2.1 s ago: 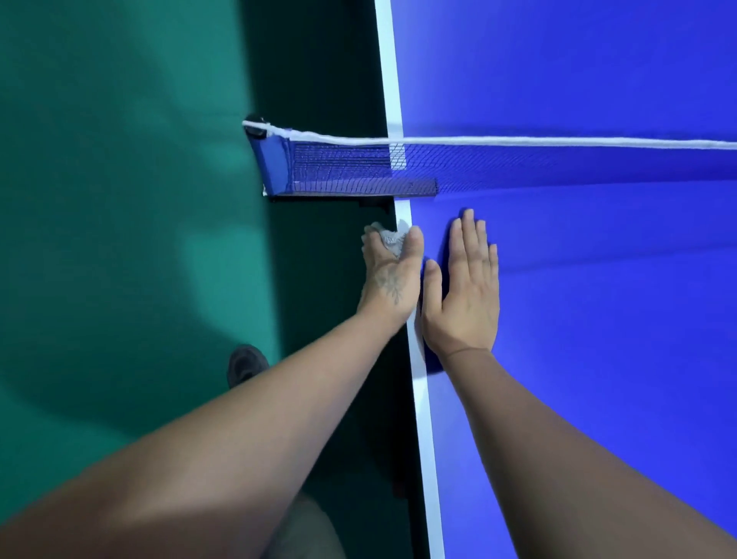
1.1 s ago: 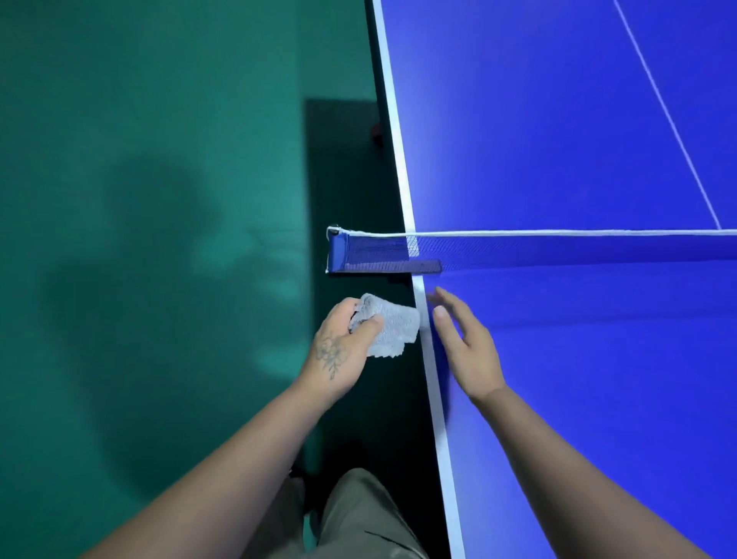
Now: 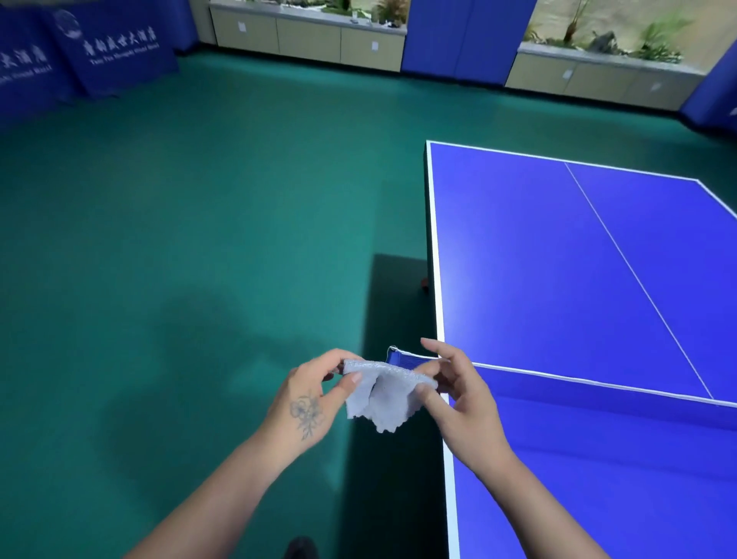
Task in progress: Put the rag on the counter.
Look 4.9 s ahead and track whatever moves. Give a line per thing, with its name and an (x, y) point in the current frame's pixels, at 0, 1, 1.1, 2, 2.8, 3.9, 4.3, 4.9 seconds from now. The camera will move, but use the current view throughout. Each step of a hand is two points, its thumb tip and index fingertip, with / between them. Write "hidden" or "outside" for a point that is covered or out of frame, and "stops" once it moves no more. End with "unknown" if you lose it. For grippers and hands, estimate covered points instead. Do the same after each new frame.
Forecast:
small gray rag: (387, 392) (391, 367) (381, 354) (330, 195) (353, 117) (416, 61) (433, 46) (467, 37)
left hand: (358, 370)/(362, 370) (294, 339)/(293, 321) (278, 324)/(276, 307) (267, 184)/(269, 178) (309, 113)/(310, 110) (399, 54)/(398, 56) (416, 40)/(416, 44) (454, 32)/(454, 36)
right hand: (425, 388)/(422, 350) (410, 338)/(405, 306) (396, 329)/(398, 295) (345, 187)/(343, 183) (361, 114)/(360, 110) (422, 61)/(422, 57) (438, 47)/(437, 43) (472, 38)/(471, 34)

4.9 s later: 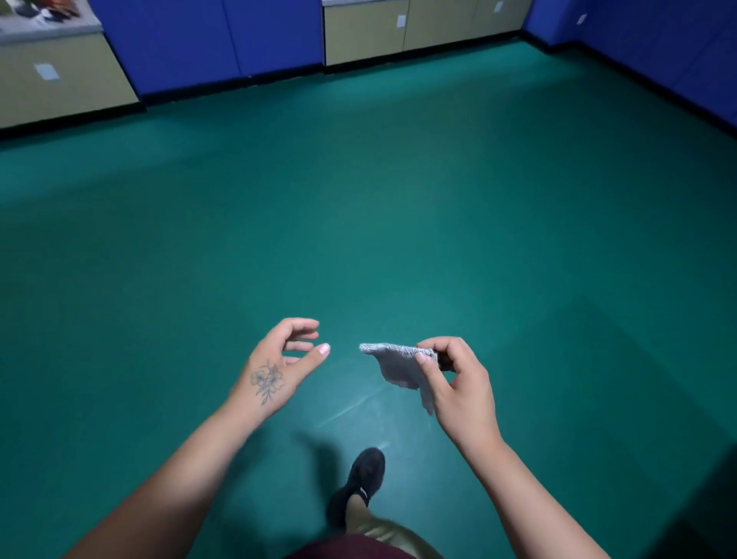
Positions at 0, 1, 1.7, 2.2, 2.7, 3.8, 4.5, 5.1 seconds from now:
small gray rag: (403, 367) (418, 101) (451, 33) (442, 4) outside outside outside outside
left hand: (328, 350)/(320, 329) (378, 94)/(372, 93) (414, 38)/(408, 32) outside/(403, 1) outside outside outside outside
right hand: (422, 357)/(420, 357) (428, 99)/(427, 91) (458, 33)/(458, 27) (447, 4)/outside outside outside outside outside

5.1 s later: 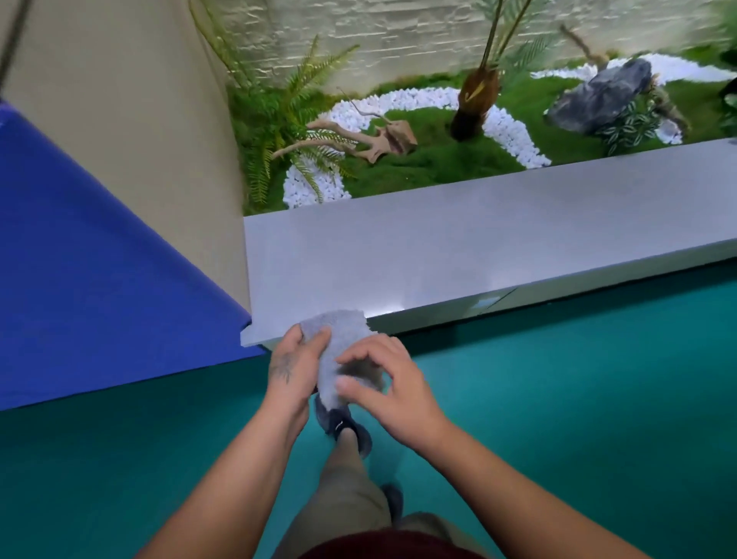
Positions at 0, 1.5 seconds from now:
small gray rag: (342, 352) (341, 280)
left hand: (326, 333)/(330, 337) (324, 276)/(316, 266)
right hand: (340, 380)/(342, 367) (351, 273)/(353, 264)

